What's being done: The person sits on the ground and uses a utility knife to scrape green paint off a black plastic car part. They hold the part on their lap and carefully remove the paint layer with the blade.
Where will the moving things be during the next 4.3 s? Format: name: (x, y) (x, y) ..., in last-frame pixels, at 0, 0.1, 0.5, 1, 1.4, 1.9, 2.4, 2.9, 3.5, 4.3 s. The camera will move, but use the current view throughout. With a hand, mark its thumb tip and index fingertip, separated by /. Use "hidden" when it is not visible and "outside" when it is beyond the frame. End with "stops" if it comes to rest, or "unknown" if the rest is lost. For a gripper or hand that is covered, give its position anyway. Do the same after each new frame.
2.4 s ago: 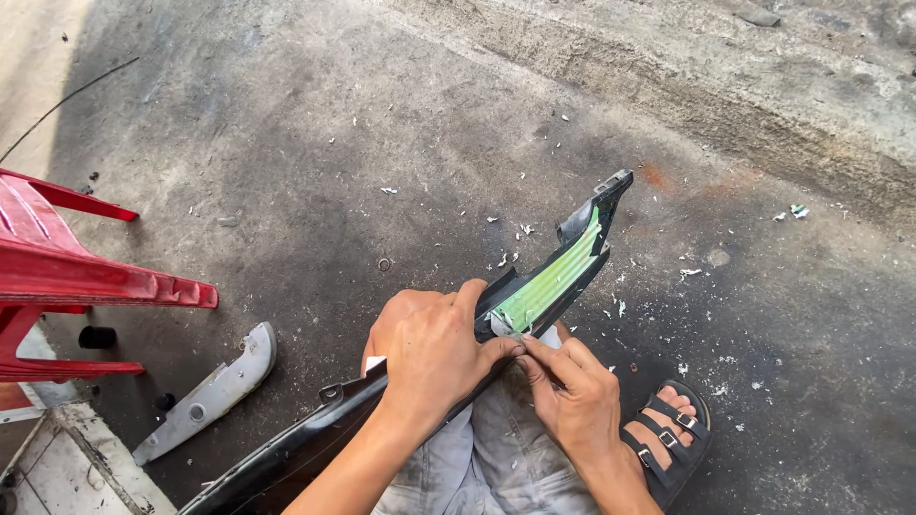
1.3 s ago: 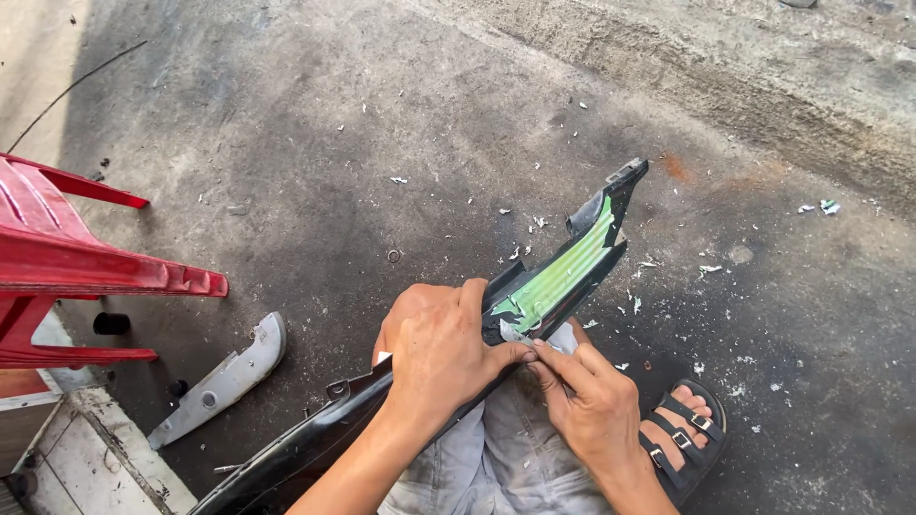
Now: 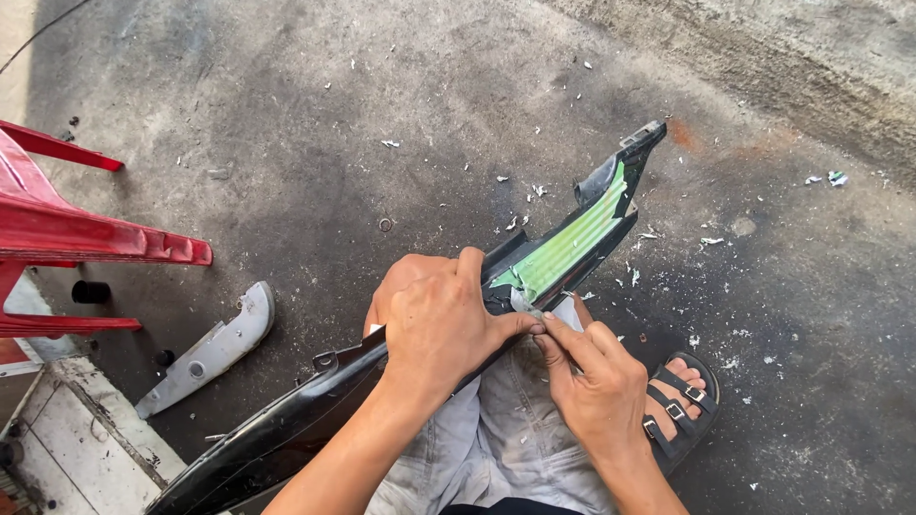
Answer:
black plastic panel with green stripes: (415, 352) (416, 352) (418, 358) (417, 347) (409, 323) (409, 315) (405, 322) (411, 344) (405, 340) (404, 337)
red utility knife: (547, 322) (547, 322) (538, 341) (560, 317) (561, 335) (534, 348) (529, 347) (545, 361) (532, 362) (541, 356)
left hand: (528, 318)/(469, 286) (530, 319)/(470, 286) (519, 347)/(480, 271) (544, 312)/(464, 289) (527, 332)/(490, 230) (492, 354)/(493, 230) (511, 371)/(491, 243) (494, 344)/(510, 332) (519, 383)/(503, 255) (512, 361)/(499, 261)
right hand: (544, 339)/(547, 316) (545, 339)/(550, 317) (536, 359)/(535, 336) (555, 333)/(561, 313) (559, 347)/(561, 325) (530, 365)/(532, 340) (529, 361)/(525, 340) (540, 372)/(536, 350) (529, 380)/(528, 356) (531, 373)/(528, 351)

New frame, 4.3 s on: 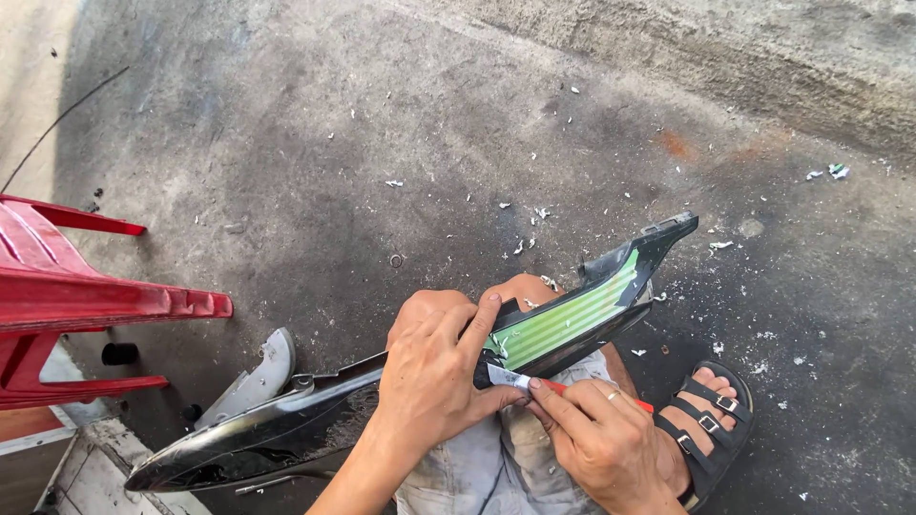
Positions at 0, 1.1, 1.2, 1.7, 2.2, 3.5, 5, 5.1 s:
red utility knife: (547, 388) (551, 382) (554, 383) (575, 379) (547, 395) (547, 392) (547, 384) (550, 381)
left hand: (518, 395)/(492, 297) (527, 389)/(496, 295) (527, 388)/(494, 296) (555, 373)/(491, 316) (526, 400)/(507, 307) (528, 399)/(500, 299) (530, 388)/(495, 292) (533, 383)/(495, 292)
right hand: (538, 406)/(532, 384) (547, 398)/(544, 379) (550, 399)/(547, 380) (572, 393)/(571, 370) (541, 415)/(539, 393) (538, 412)/(538, 389) (544, 402)/(539, 380) (548, 399)/(540, 379)

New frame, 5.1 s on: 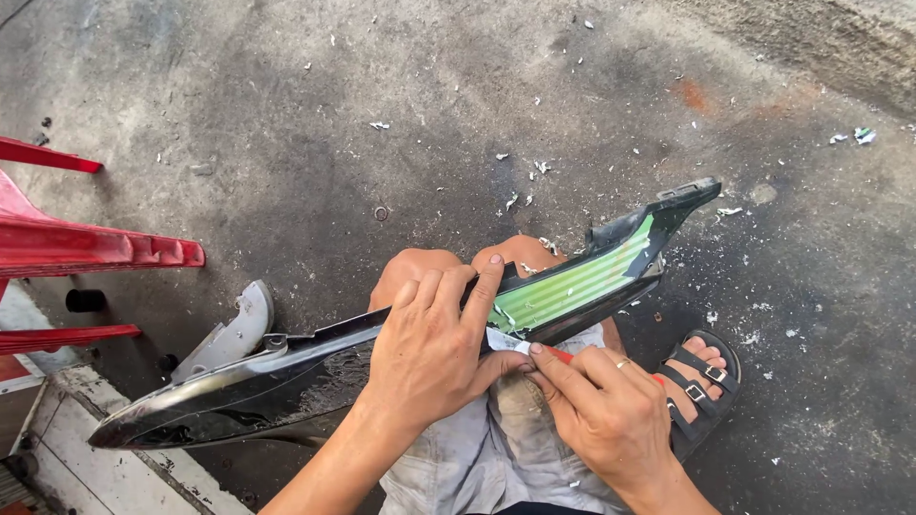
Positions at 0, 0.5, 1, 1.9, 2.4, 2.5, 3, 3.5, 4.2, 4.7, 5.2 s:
black plastic panel with green stripes: (401, 343) (407, 340) (404, 352) (394, 366) (393, 368) (398, 367) (394, 370) (395, 368) (393, 369) (390, 370) (391, 377)
red utility knife: (547, 353) (544, 353) (546, 348) (568, 340) (541, 369) (535, 368) (545, 357) (558, 349) (533, 363) (552, 351) (549, 361)
left hand: (529, 356)/(492, 257) (528, 355)/(497, 257) (532, 348)/(488, 260) (552, 335)/(477, 288) (520, 378)/(490, 277) (512, 378)/(496, 286) (522, 359)/(490, 275) (547, 345)/(471, 288) (503, 373)/(481, 282) (533, 350)/(477, 273) (523, 369)/(482, 275)
right hand: (543, 371)/(536, 351) (539, 375)/(533, 348) (545, 370)/(537, 344) (561, 357)/(564, 334) (536, 391)/(533, 365) (524, 393)/(523, 366) (541, 375)/(533, 352) (555, 364)/(556, 342) (524, 384)/(521, 361) (550, 367)/(545, 345) (542, 382)/(539, 359)

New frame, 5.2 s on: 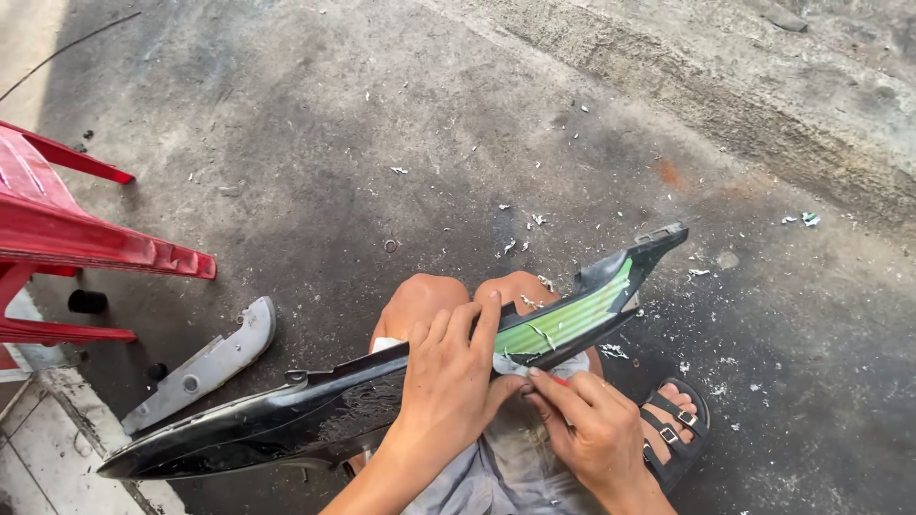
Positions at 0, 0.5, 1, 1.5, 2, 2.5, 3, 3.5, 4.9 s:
red utility knife: (542, 376) (532, 371) (538, 364) (551, 357) (510, 371) (528, 369) (527, 368) (532, 366) (531, 374)
left hand: (520, 380)/(492, 293) (513, 375)/(490, 302) (522, 361)/(480, 311) (542, 352)/(461, 314) (483, 380)/(475, 296) (505, 369)/(478, 297) (507, 371)/(486, 294) (514, 365)/(484, 298) (514, 373)/(478, 297)
right hand: (535, 395)/(534, 373) (526, 388)/(523, 366) (536, 381)/(533, 358) (546, 374)/(551, 353) (500, 390)/(497, 367) (520, 385)/(520, 361) (519, 387)/(521, 364) stops

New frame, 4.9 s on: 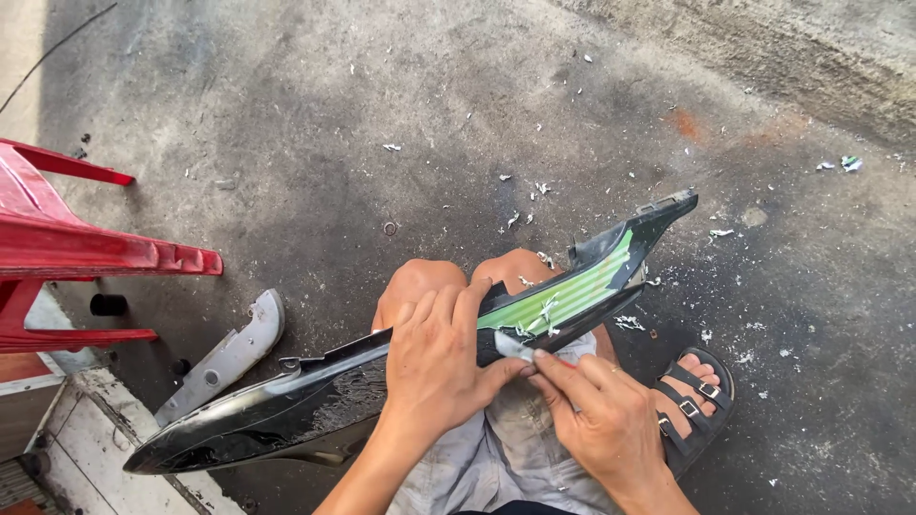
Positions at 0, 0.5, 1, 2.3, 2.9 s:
black plastic panel with green stripes: (409, 358) (410, 359) (413, 351) (419, 342) (419, 347)
red utility knife: (547, 359) (556, 352) (566, 348) (559, 359) (566, 361)
left hand: (528, 361)/(484, 281) (534, 353)/(485, 282) (550, 349)/(483, 273) (545, 357)/(479, 274) (553, 357)/(485, 277)
right hand: (542, 376)/(540, 352) (547, 372)/(547, 350) (558, 364)/(557, 342) (551, 373)/(552, 351) (558, 374)/(559, 354)

